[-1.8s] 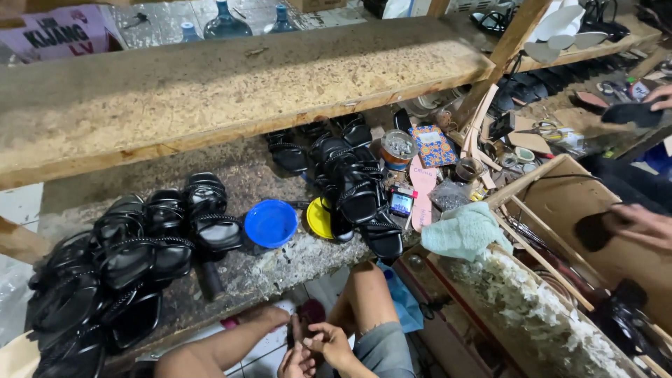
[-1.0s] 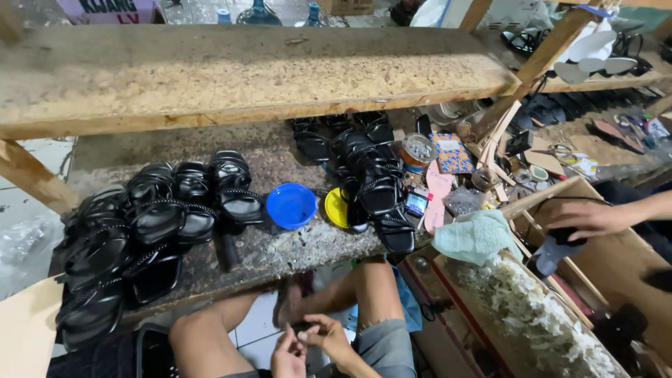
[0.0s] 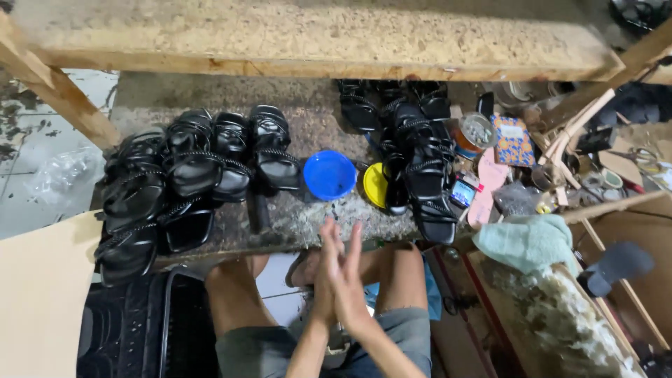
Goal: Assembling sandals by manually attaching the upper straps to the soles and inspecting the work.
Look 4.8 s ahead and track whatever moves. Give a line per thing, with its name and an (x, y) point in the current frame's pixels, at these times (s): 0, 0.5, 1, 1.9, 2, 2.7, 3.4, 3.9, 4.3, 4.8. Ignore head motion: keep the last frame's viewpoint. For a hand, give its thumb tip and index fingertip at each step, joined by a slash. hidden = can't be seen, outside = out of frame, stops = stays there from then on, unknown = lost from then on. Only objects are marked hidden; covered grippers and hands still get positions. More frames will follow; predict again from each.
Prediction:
black strappy sandal with pink underside: (424, 164) (424, 164) (424, 164) (393, 251) (370, 281) (313, 284) (329, 266) (335, 274) (339, 274) (344, 277)
left hand: (334, 252)/(349, 221) (344, 264)/(341, 250) (341, 265)/(346, 248) (346, 255)/(339, 215) (341, 264)/(345, 219) (297, 278)/(302, 241) (329, 292)/(321, 229) (336, 296)/(331, 237) (340, 302)/(336, 240) (341, 307)/(339, 242)
right hand: (341, 265)/(354, 241) (340, 240)/(358, 203) (354, 217)/(376, 189) (417, 244)/(447, 197) (392, 255)/(408, 204) (328, 200)/(333, 166) (346, 284)/(336, 241) (364, 298)/(347, 259) (359, 320)/(350, 287) (367, 314)/(347, 286)

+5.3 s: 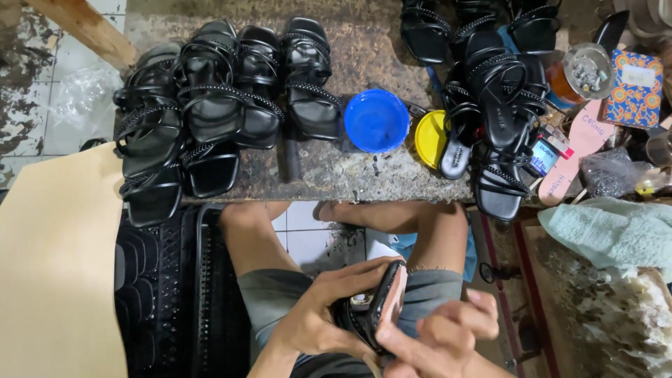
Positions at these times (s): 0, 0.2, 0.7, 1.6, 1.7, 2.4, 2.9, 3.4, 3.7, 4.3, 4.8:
black strappy sandal with pink underside: (382, 311) (383, 315) (383, 318) (375, 321) (375, 323) (362, 313) (336, 294) (351, 307) (360, 321) stops
left hand: (372, 358)/(386, 270) (371, 369)/(387, 272) (371, 367)/(389, 273) (373, 356)/(386, 269) (373, 353)/(387, 269) (362, 320)/(382, 254) (313, 265)/(343, 219) (336, 289)/(364, 232) (347, 309)/(374, 246) (358, 311)/(381, 252) (355, 308)/(378, 252)
right hand: (402, 369)/(377, 321) (409, 366)/(395, 304) (404, 360)/(389, 310) (410, 353)/(396, 289) (404, 353)/(390, 293) (383, 349)/(374, 294) (368, 149)/(376, 136) (398, 323)/(367, 283) (403, 344)/(382, 294) (395, 348)/(383, 304) (394, 352)/(381, 313)

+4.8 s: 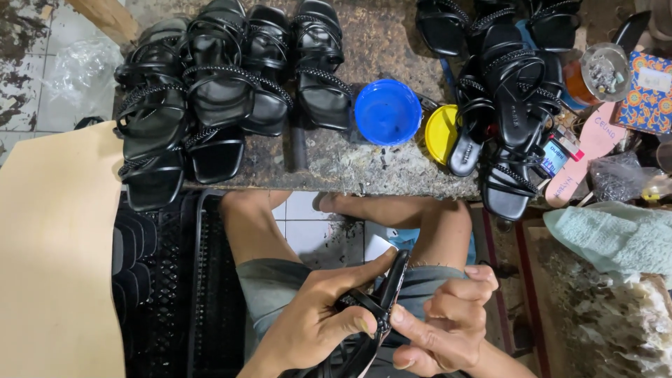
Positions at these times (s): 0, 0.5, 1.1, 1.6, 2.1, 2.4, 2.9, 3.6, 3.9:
black strappy sandal with pink underside: (375, 328) (350, 307) (360, 311) (377, 324) (373, 312) (361, 296) (370, 306) (376, 313) (372, 312)
left hand: (373, 310)/(392, 250) (340, 271)/(363, 227) (349, 280)/(377, 229) (371, 300)/(395, 242) (319, 239)/(354, 246) (278, 307)/(345, 284) (330, 331)/(362, 297) (340, 339)/(379, 307) (339, 338)/(377, 304)
right hand: (407, 355)/(394, 313) (390, 155)/(401, 127) (425, 298)/(394, 267) (415, 368)/(397, 313) (414, 277)/(463, 203) (417, 261)/(471, 193) (410, 322)/(395, 274) (415, 328)/(406, 289) (408, 342)/(401, 299)

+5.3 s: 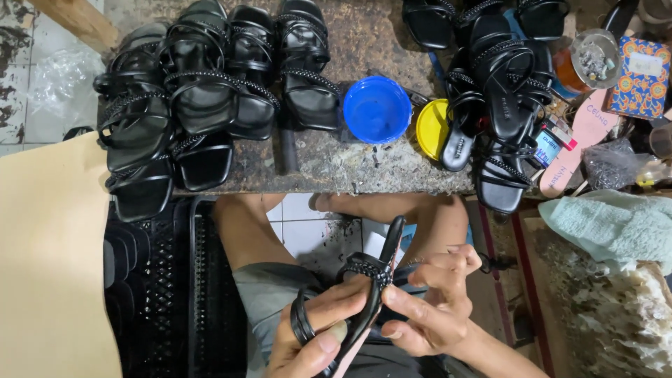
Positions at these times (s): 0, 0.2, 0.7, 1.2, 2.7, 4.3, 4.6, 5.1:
black strappy sandal with pink underside: (363, 311) (361, 311) (369, 313) (366, 310) (318, 284) (356, 294) (354, 292) (355, 289)
left hand: (331, 333)/(365, 294) (335, 336)/(366, 295) (332, 345)/(369, 304) (335, 337)/(373, 297) (296, 276)/(323, 243) (332, 307)/(359, 264) stops
right hand: (393, 330)/(382, 293) (395, 331)/(384, 295) (405, 332)/(398, 292) (395, 355)/(386, 312) (383, 153)/(385, 144) (386, 353)/(381, 291) outside/(364, 311) (376, 365)/(361, 318)

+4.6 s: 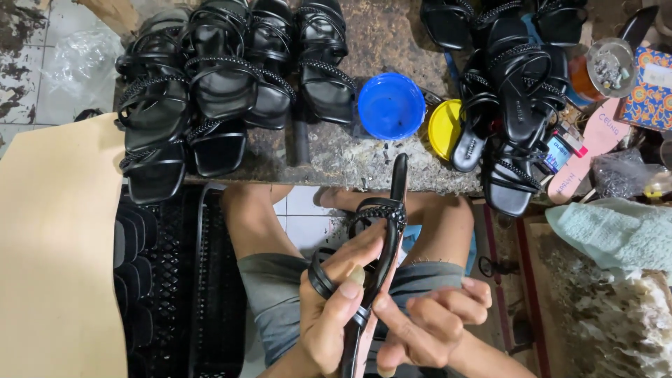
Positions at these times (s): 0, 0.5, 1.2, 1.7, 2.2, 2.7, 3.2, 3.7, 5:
black strappy sandal with pink underside: (375, 275) (376, 272) (340, 250) (366, 247) (374, 254) (378, 253) (375, 248) (368, 238) (366, 220)
left hand: (353, 286)/(378, 246) (354, 283)/(379, 243) (313, 248)/(337, 211) (333, 251)/(360, 215) (342, 266)/(375, 227) (351, 268)/(384, 231) (344, 252)/(374, 220) (340, 233)/(363, 197) (328, 227)/(326, 174)
right hand: (392, 362)/(378, 298) (390, 349)/(374, 304) (384, 134)/(392, 123) (387, 346)/(363, 290) (394, 368)/(369, 326) (390, 356)/(369, 316) (397, 349)/(370, 303) (387, 327)/(381, 304) (372, 366)/(359, 309)

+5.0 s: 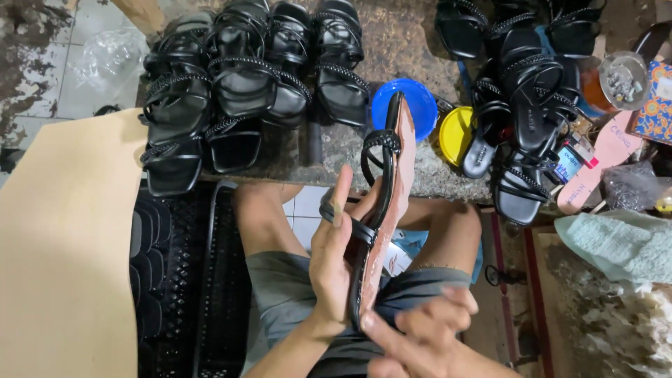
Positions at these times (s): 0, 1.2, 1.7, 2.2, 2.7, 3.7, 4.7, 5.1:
black strappy sandal with pink underside: (380, 215) (393, 223) (400, 233) (400, 237) (392, 239) (347, 241) (387, 272) (391, 280)
left hand: (343, 219)/(342, 170) (357, 210)/(366, 173) (361, 205)/(377, 180) (388, 232)/(381, 191) (362, 209)/(383, 193) (345, 251)/(325, 216) (397, 301)/(372, 242) (402, 305)/(384, 241)
right hand: (381, 357)/(369, 302) (386, 362)/(371, 314) (375, 364)/(375, 293) outside/(372, 303) (387, 334)/(390, 296) (391, 139)/(400, 122) (397, 317)/(384, 265) (411, 333)/(398, 266)

